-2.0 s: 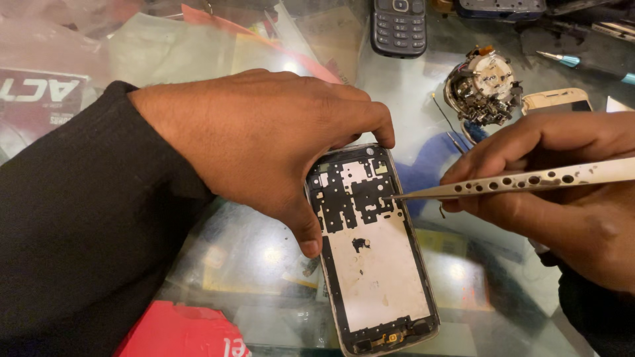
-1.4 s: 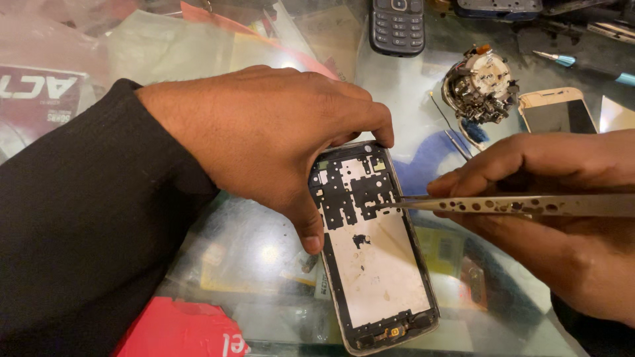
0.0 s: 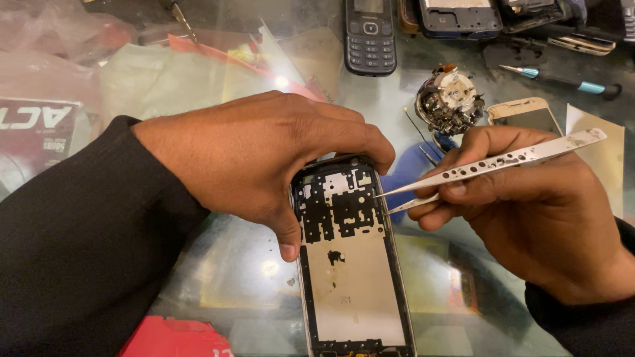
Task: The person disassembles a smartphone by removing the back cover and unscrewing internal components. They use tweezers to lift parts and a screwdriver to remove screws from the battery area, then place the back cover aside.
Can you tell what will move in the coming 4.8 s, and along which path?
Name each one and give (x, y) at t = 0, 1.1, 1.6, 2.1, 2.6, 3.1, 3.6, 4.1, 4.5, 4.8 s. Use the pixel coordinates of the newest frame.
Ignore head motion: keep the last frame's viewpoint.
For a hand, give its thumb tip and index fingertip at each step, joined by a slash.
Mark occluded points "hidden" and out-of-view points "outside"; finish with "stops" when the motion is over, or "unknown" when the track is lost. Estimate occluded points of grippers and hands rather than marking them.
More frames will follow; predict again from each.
smartphone body: (351, 266) (336, 273) (325, 293) (321, 269) (359, 236) (329, 205) (341, 174) (283, 162) (304, 166) (314, 143)
gold phone back cover: hidden hidden hidden hidden (367, 236) (351, 204) (345, 172) (294, 161) (309, 166) (321, 137)
perforated metal tweezers: (493, 165) (496, 189) (506, 249) (565, 105) (452, 229) (476, 202) (495, 210) (538, 199) (508, 235) (514, 270)
left hand: (289, 252)/(379, 168) (273, 273)/(358, 174) (267, 232)/(352, 173) (274, 214)/(347, 163) (324, 148)/(316, 106) (298, 152)/(369, 88) (309, 57)/(373, 3) outside/(307, 33) (217, 8)/(294, 38) (254, 18)/(283, 32)
right hand: (466, 185)/(454, 177) (454, 200)/(466, 185) (465, 269)/(480, 262) (561, 154)/(540, 134) (392, 261)/(377, 217) (393, 239)/(395, 186) (403, 197)/(412, 178) (611, 180)/(452, 105) (423, 228)/(413, 188) (418, 250)/(428, 239)

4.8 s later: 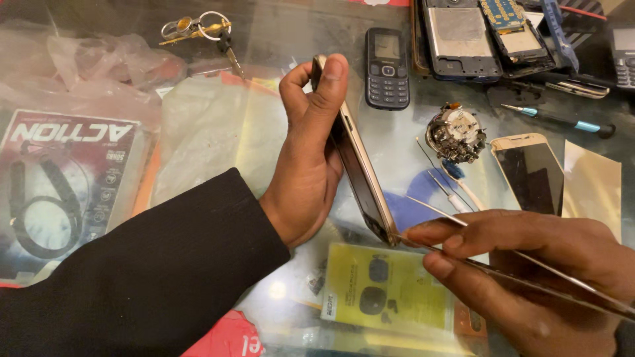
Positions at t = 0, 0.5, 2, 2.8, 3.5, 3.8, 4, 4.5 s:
smartphone body: (355, 159) (357, 143) (384, 148) (388, 165) (374, 170) (364, 185) (369, 194) (371, 226)
gold phone back cover: (361, 154) (367, 137) (413, 144) (411, 163) (417, 177) (491, 158) (522, 146) (514, 105)
perforated metal tweezers: (521, 268) (532, 260) (542, 266) (498, 283) (507, 286) (600, 279) (632, 269) outside
left hand: (328, 66)/(333, 71) (348, 72)/(321, 68) (431, 175)/(369, 66) (409, 190)/(371, 69) (380, 181)/(373, 81) (372, 191)/(403, 84) (382, 181)/(402, 94) (375, 204)/(381, 149)
right hand: (440, 251)/(449, 241) (448, 233)/(465, 221) (443, 233)/(451, 210) (446, 279)/(449, 239) (440, 256)/(453, 237) (502, 225)/(526, 212) (543, 184)/(573, 180) (578, 127)/(604, 132)

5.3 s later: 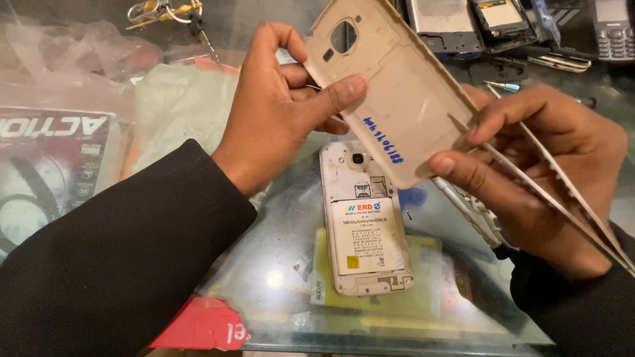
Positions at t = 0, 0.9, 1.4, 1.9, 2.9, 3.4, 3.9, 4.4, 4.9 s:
gold phone back cover: (392, 89) (326, 91) (294, 92) (256, 37) (262, 102) stops
perforated metal tweezers: (551, 188) (571, 153) (579, 179) (564, 184) (441, 188) (281, 90) (271, 149) hidden hidden
white precision screwdriver: (466, 208) (466, 208) (466, 208) (466, 208) hidden hidden (443, 175) (586, 134) (471, 147)
right hand: (443, 154)/(470, 133) (475, 116)/(479, 105) (472, 117)/(482, 106) (462, 121)/(474, 107) (407, 194)/(421, 152) (429, 192)/(437, 165) (440, 176)/(430, 159) (529, 112)/(500, 89) (439, 177)/(509, 73)

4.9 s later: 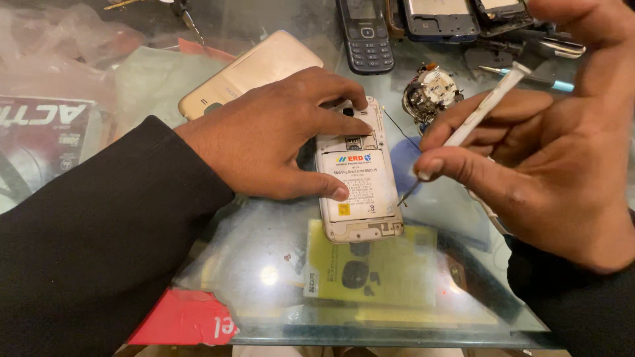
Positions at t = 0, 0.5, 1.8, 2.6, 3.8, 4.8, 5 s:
white precision screwdriver: (471, 124) (462, 167) (462, 193) (458, 186) (453, 173) (470, 151) (457, 162)
right hand: (438, 157)/(513, 41) (419, 205)/(487, 88) (429, 221)/(460, 127) (424, 221)/(452, 117) (430, 216)/(476, 108) (434, 190)/(496, 75) (430, 203)/(487, 89)

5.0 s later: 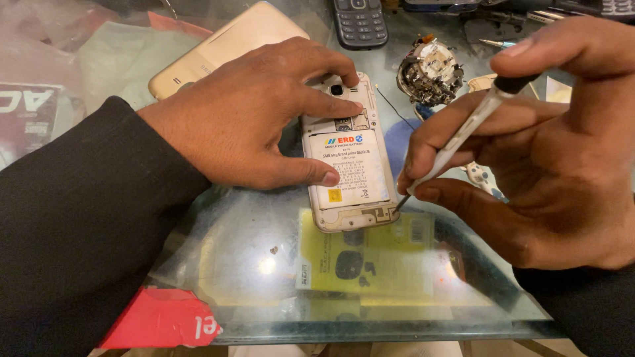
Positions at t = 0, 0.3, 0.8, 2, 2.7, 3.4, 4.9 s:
white precision screwdriver: (458, 139) (464, 143) (457, 176) (465, 144) (469, 142) (473, 152) (568, 75)
left hand: (325, 180)/(352, 109) (325, 179)/(352, 108) (323, 179)/(352, 108) (324, 180)/(354, 108) (324, 180)/(353, 108) (324, 179)/(352, 108) (378, 222)/(386, 207)
right hand: (428, 186)/(495, 49) (435, 191)/(499, 73) (428, 204)/(460, 100) (440, 189)/(488, 57) (436, 186)/(490, 63) (424, 202)/(470, 79) (542, 109)/(562, 63)

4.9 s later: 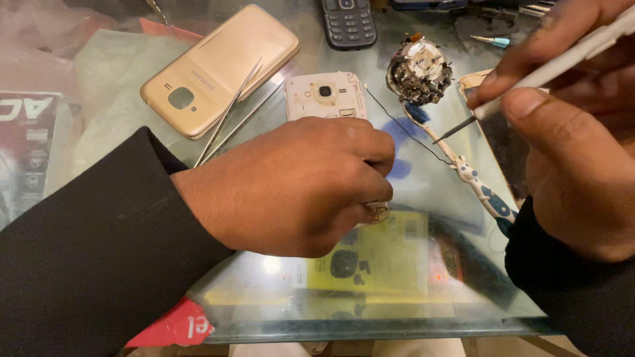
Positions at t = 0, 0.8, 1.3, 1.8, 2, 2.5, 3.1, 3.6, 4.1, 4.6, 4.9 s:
white precision screwdriver: (546, 74) (537, 75) (532, 76) (453, 142) (449, 143) (427, 158) (432, 151) (447, 152) (449, 159) (454, 159) (455, 158)
left hand: (363, 223)/(371, 207) (393, 244)/(368, 235) (361, 220)/(379, 195) (353, 217)/(378, 208) (350, 216)/(377, 208) (360, 218)/(361, 187) (364, 219)/(355, 178) (363, 222)/(360, 194) stops
right hand: (523, 108)/(540, 62) (580, 84)/(586, 56) (488, 100)/(506, 62) (414, 183)/(449, 82) (418, 183)/(444, 95) (393, 200)/(423, 70) (410, 205)/(458, 78) (417, 197)/(461, 75) (413, 201)/(464, 90) (417, 206)/(462, 100) (417, 206)/(464, 105)

